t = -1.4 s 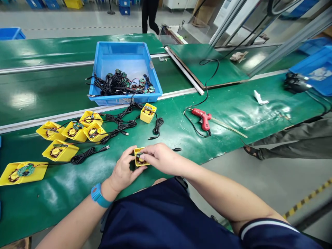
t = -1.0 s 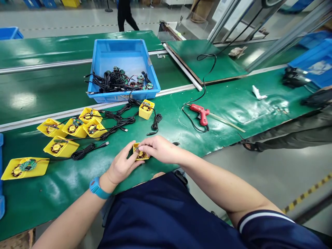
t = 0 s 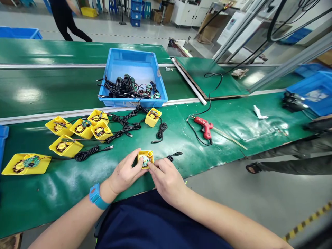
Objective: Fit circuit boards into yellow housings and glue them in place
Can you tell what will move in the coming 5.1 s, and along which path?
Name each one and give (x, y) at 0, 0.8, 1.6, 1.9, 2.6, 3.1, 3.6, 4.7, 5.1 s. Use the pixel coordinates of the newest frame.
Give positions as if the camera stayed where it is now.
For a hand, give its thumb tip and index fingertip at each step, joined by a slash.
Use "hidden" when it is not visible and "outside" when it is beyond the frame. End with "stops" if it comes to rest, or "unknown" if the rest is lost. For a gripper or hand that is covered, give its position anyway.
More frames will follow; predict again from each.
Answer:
red hot glue gun: (204, 126) (204, 126) (204, 126) (204, 126) (204, 126) (204, 126) (204, 126) (207, 129) (237, 135)
left hand: (144, 168)/(145, 161) (142, 167)/(147, 160) (143, 162)/(146, 157) (142, 162)/(144, 163) (144, 161)/(145, 164) (143, 162)/(145, 165) (143, 161)/(144, 164) (148, 162)/(141, 164) (146, 162)/(141, 160)
right hand: (152, 170)/(146, 163) (151, 167)/(147, 162) (149, 165)/(145, 159) (147, 164)/(147, 163) (150, 167)/(146, 158) (148, 171)/(147, 158) (149, 171)/(146, 156) (206, 132)/(210, 135) (231, 142)/(229, 140)

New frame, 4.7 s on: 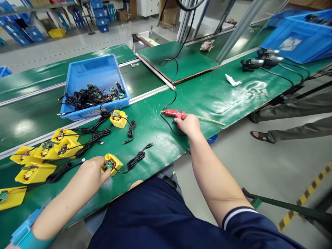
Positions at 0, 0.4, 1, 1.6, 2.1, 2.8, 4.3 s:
yellow housing with circuit board and cable: (112, 165) (111, 165) (112, 167) (109, 170) stops
red hot glue gun: (176, 116) (187, 117) (141, 186) (128, 180) (126, 180) (120, 186) (122, 187)
left hand: (111, 168)/(105, 172) (110, 169)/(107, 168) (108, 169)/(108, 167) (108, 171)/(108, 172) (107, 172)/(107, 173) (106, 173)/(106, 174) (108, 172)/(106, 174)
right hand: (175, 120)/(180, 121) (181, 126)/(182, 124) (145, 190)/(138, 186) (133, 186)/(127, 179) (130, 186)/(127, 180) (127, 190)/(119, 184) (129, 190)/(121, 185)

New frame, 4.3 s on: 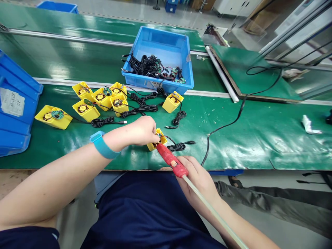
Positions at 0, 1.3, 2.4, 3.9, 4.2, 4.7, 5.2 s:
yellow housing with circuit board and cable: (156, 140) (158, 139) (158, 139) (162, 135) (163, 136) (160, 138) (161, 138)
red hot glue gun: (172, 161) (174, 160) (177, 160) (185, 150) (190, 152) (205, 149) (225, 132)
left hand: (157, 141)/(152, 142) (157, 140)/(153, 142) (158, 140)/(152, 140) (163, 138)/(157, 137) (162, 139)/(157, 139) (158, 139)/(153, 140) (157, 139)/(154, 141)
right hand: (178, 168)/(173, 159) (180, 168)/(175, 158) (183, 167)/(178, 159) (195, 158)/(192, 159) (199, 159)/(198, 163) (215, 155)/(208, 160) unknown

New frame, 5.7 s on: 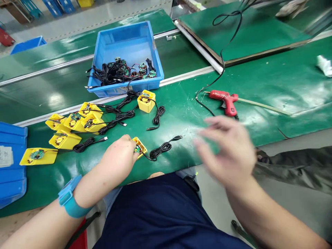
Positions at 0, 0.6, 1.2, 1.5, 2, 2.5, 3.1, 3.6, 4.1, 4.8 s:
right hand: (198, 137)/(199, 130) (148, 158)/(144, 157) (144, 151)/(145, 154) (145, 151)/(145, 154) (146, 152)/(143, 154) (148, 150)/(149, 156) (211, 228)/(193, 196) outside (205, 158)/(205, 166) (144, 153)/(148, 156)

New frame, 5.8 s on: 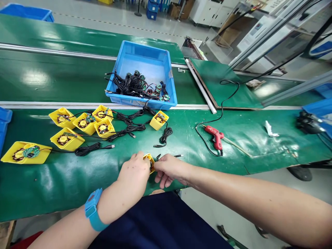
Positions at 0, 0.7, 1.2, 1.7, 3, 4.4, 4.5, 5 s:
right hand: (153, 172)/(155, 175) (164, 173)/(167, 180) (175, 171)/(166, 174) (156, 175)/(157, 175) (200, 164)/(198, 167) (156, 173)/(156, 175) (158, 176)/(158, 178) (158, 175)/(154, 175)

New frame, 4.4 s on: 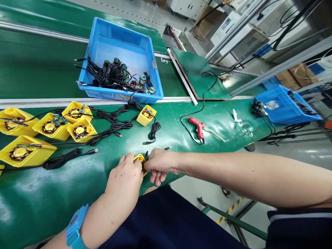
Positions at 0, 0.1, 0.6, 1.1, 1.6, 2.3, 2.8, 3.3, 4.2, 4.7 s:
right hand: (148, 175)/(149, 177) (151, 177)/(152, 180) (151, 176)/(146, 176) (161, 171)/(163, 176) (188, 182)/(185, 177) (148, 170)/(148, 177) (147, 169)/(148, 173) (157, 152)/(152, 150) (159, 152)/(154, 155) (148, 165)/(150, 168)

